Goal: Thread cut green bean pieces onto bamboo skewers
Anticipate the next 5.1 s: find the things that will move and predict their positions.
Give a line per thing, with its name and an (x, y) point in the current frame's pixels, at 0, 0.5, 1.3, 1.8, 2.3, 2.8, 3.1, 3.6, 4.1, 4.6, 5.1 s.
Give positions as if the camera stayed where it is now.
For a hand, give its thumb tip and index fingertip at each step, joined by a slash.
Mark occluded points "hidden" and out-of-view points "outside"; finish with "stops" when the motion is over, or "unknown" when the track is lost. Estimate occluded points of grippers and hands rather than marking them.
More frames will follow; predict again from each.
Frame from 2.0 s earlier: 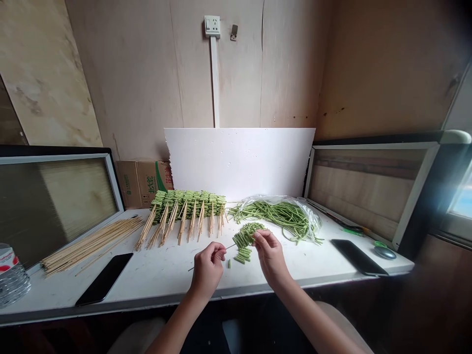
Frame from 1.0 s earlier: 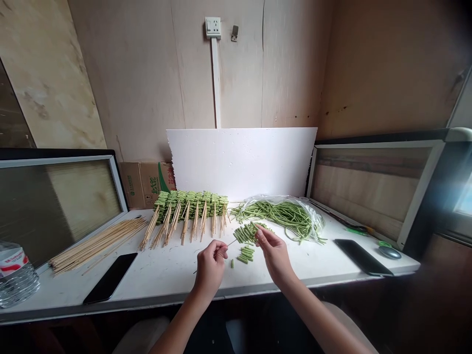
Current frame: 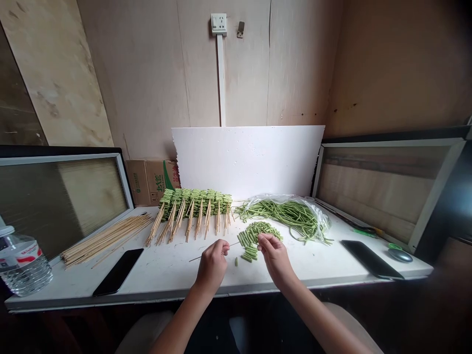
bamboo skewer loaded with green bean pieces: (229, 246) (225, 244) (222, 242) (220, 256) (224, 252) (221, 235) (221, 235) (222, 237) (228, 240) stops
cut green bean piece: (257, 239) (252, 240) (246, 238) hidden hidden hidden hidden hidden hidden hidden hidden
short green bean piece: (236, 262) (236, 262) (236, 262) (236, 262) (236, 262) (236, 262) (244, 252) (258, 235) (263, 232) stops
left hand: (217, 252)/(229, 250) (212, 250)/(225, 250) (211, 248)/(223, 248) (254, 267)/(250, 252) (235, 249)/(232, 241) (216, 239)/(220, 244) (215, 238)/(218, 242) (216, 239)/(219, 243) (221, 243)/(225, 246) stops
right hand: (260, 236)/(258, 239) (255, 239)/(255, 244) (249, 242)/(249, 243) (242, 250)/(241, 256) (245, 246)/(245, 249) (244, 249)/(244, 250) (237, 260)/(237, 264) (257, 237)/(259, 237) (267, 228)/(262, 228) stops

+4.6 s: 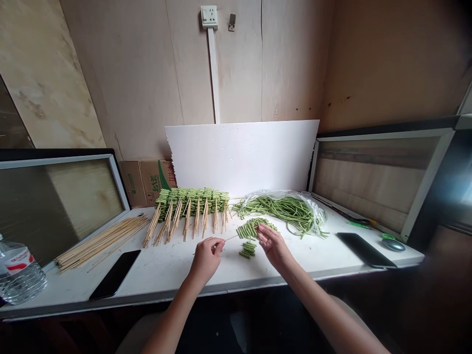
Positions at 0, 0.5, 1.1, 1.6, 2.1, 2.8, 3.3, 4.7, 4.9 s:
short green bean piece: (257, 228) (257, 228) (256, 230) (255, 228) (254, 231) (250, 226) (245, 223) hidden hidden
left hand: (223, 241)/(226, 245) (221, 241)/(225, 244) (216, 243)/(224, 242) (217, 242)/(224, 240) (214, 243)/(223, 243) (213, 241)/(221, 242) (212, 240)/(218, 241) (218, 243)/(224, 244) (217, 243)/(224, 244)
right hand: (260, 227)/(258, 223) (260, 227)/(257, 224) (258, 229)/(257, 226) (259, 226)/(257, 225) (256, 230)/(254, 229) (253, 233)/(250, 229) (248, 249)/(248, 251) (260, 227)/(256, 226) (259, 227)/(255, 226)

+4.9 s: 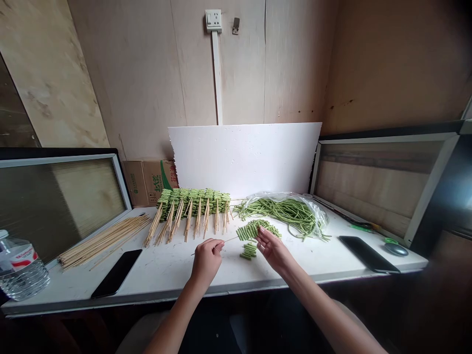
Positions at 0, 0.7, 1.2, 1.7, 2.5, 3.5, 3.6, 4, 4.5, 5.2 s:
bamboo skewer loaded with green bean pieces: (228, 240) (227, 242) (229, 243) (231, 240) (234, 238) (158, 208) (159, 208) (156, 210) (155, 206) (161, 206)
left hand: (219, 244)/(225, 245) (216, 245)/(225, 245) (216, 247)/(225, 247) (224, 246)/(230, 245) (215, 249)/(223, 251) (159, 213)/(156, 213) (159, 214)/(156, 214) (155, 213)/(151, 216) (154, 211)/(151, 214) (167, 210)/(165, 213)
right hand: (261, 229)/(257, 227) (259, 231)/(257, 230) (258, 233)/(256, 232) (261, 229)/(259, 228) (269, 223)/(269, 218) (280, 230)/(275, 232) (280, 231)/(275, 232) (279, 233)/(274, 233) (279, 234)/(273, 235) (279, 235)/(273, 238)

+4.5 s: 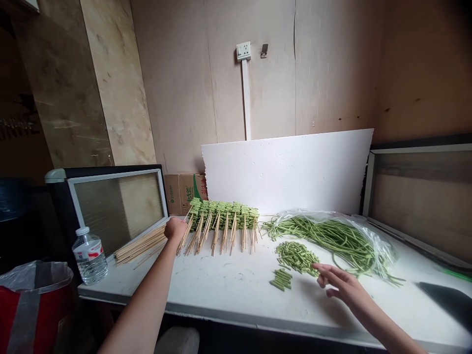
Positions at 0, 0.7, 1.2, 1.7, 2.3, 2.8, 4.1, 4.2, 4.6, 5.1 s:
thin bamboo skewer: hidden hidden hidden hidden hidden hidden hidden hidden (231, 214) (265, 249)
cut green bean piece: hidden hidden hidden hidden hidden hidden hidden (286, 273) (292, 256) (314, 238)
left hand: (186, 221)/(183, 224) (197, 222)/(195, 225) (198, 227)/(194, 229) (199, 229)/(195, 230) (191, 218)/(189, 228) (152, 250)/(151, 251) unknown
right hand: (320, 265)/(312, 265) (320, 267)/(311, 268) (318, 267)/(310, 269) (316, 268)/(309, 270) (312, 271)/(305, 270) (307, 267)/(301, 266) (286, 271)/(286, 275) (286, 271)/(286, 276) (292, 259)/(291, 256) (334, 237)/(323, 233)

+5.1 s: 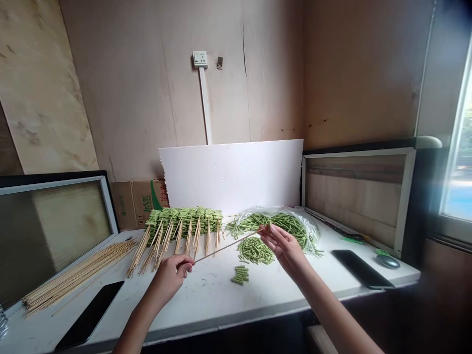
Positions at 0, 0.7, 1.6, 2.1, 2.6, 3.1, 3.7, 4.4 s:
thin bamboo skewer: (223, 248) (224, 251) (221, 253) (223, 252) (223, 253) (230, 253) (231, 257) (228, 262)
cut green bean piece: (260, 230) (259, 235) (262, 237) (263, 236) (263, 236) (273, 231) (272, 232) (263, 238)
left hand: (190, 261)/(193, 266) (190, 264)/(194, 267) (183, 266)/(192, 269) (187, 267)/(195, 272) (189, 266)/(198, 271) (202, 265)/(208, 269) (202, 270)/(208, 275) (209, 272)/(212, 278)
right hand: (273, 227)/(267, 225) (271, 231)/(264, 230) (267, 235)/(263, 234) (268, 234)/(263, 233) (267, 235)/(263, 233) (276, 229)/(271, 229) (274, 231)/(271, 230) (266, 235)/(264, 237)

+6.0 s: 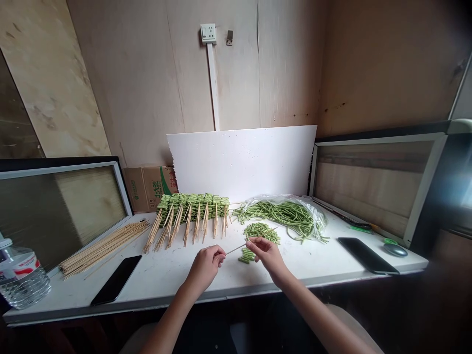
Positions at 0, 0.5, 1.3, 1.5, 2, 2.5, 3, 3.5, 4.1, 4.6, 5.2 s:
thin bamboo skewer: (236, 249) (236, 250) (231, 242) (230, 241) (229, 241) (228, 240) (225, 230) stops
cut green bean piece: (248, 243) (248, 242) (242, 236) (241, 235) (240, 235) (237, 236) (233, 227) stops
cut green bean piece: hidden hidden hidden hidden hidden hidden (251, 237) (265, 221) (264, 219) stops
left hand: (223, 253)/(225, 260) (222, 252)/(223, 264) (216, 248)/(218, 253) (215, 247)/(217, 253) (212, 245)/(215, 251) (209, 244)/(212, 249) (203, 237)/(208, 241) (207, 236)/(211, 240) (207, 234)/(212, 238) (205, 235)/(211, 237) (202, 241)/(211, 239)
right hand: (248, 242)/(247, 243) (250, 244)/(247, 242) (248, 258)/(246, 260) (248, 258)/(245, 260) (246, 259)/(245, 263) (245, 262)/(244, 266) (250, 237)/(250, 237) (268, 219)/(263, 220) (266, 217)/(261, 218) (264, 218)/(261, 220) (262, 221)/(259, 221)

